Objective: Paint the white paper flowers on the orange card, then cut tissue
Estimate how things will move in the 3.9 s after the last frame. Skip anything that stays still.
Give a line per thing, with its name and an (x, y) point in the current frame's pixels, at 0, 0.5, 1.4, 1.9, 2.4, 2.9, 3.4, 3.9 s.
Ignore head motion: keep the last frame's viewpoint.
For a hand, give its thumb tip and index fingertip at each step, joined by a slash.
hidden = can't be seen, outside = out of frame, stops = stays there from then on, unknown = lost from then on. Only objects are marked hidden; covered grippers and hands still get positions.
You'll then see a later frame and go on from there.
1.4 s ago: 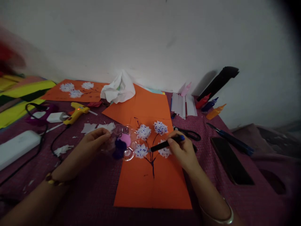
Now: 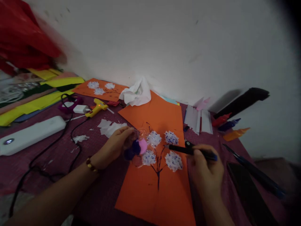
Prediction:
clear plastic paint palette: (136, 147) (138, 153) (141, 157) (137, 136) (138, 138) (138, 139) (139, 138) (140, 130)
black pen with blue end: (190, 151) (163, 164) (170, 160) (186, 153) (175, 152) (179, 158) (178, 155) (191, 146)
left hand: (136, 130)/(134, 136) (140, 134)/(136, 142) (142, 139)/(138, 146) (132, 126)/(129, 131) (133, 128)/(131, 132) (134, 128)/(132, 133) (135, 129)/(131, 134) (133, 129)/(130, 131)
right hand: (194, 151)/(194, 151) (170, 161)/(170, 164) (176, 159)/(175, 159) (193, 151)/(194, 152) (178, 152)/(178, 152) (181, 154)/(181, 158) (181, 153)/(181, 154) (195, 149)/(195, 145)

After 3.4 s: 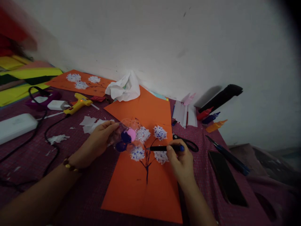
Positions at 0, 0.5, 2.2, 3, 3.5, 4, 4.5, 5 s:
clear plastic paint palette: (127, 135) (128, 126) (128, 127) (133, 128) (133, 128) (129, 136) (133, 133) (131, 134)
black pen with blue end: (166, 148) (178, 139) (181, 156) (186, 157) (187, 155) (189, 160) (168, 138) (161, 144)
left hand: (122, 125)/(119, 130) (120, 125)/(118, 128) (120, 125)/(118, 129) (123, 135)/(118, 134) (122, 131)/(119, 132) (124, 136)/(118, 136) (124, 133)/(119, 134) (123, 134)/(118, 136)
right hand: (169, 146)/(169, 148) (181, 141)/(182, 138) (199, 161)/(195, 161) (203, 161)/(199, 164) (204, 160)/(200, 163) (211, 164)/(204, 164) (181, 139)/(177, 140) (170, 146)/(169, 143)

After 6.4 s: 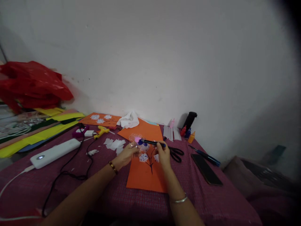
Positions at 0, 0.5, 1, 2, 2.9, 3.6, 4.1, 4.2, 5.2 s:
black pen with blue end: (154, 143) (159, 143) (163, 148) (162, 151) (161, 153) (166, 153) (169, 151) (169, 151) (166, 147)
left hand: (142, 150)/(139, 148) (138, 148)/(136, 146) (137, 145)/(134, 144) (136, 140)/(134, 143) (136, 141)/(135, 144) (136, 142)/(134, 144) (135, 142)/(133, 144) stops
right hand: (158, 142)/(157, 143) (166, 141)/(164, 145) (166, 141)/(165, 140) (164, 144)/(164, 148) (162, 145)/(162, 149) (169, 148)/(169, 150) (174, 150)/(173, 150) (173, 150)/(173, 150) (170, 143)/(171, 148)

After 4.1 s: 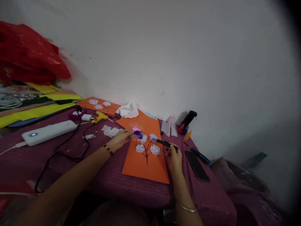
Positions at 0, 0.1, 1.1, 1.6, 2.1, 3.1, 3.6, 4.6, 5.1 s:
black pen with blue end: (166, 144) (166, 145) (164, 141) (162, 141) stops
right hand: (171, 145)/(170, 144) (171, 145)/(170, 144) (168, 138)/(168, 142) (165, 138)/(165, 142) stops

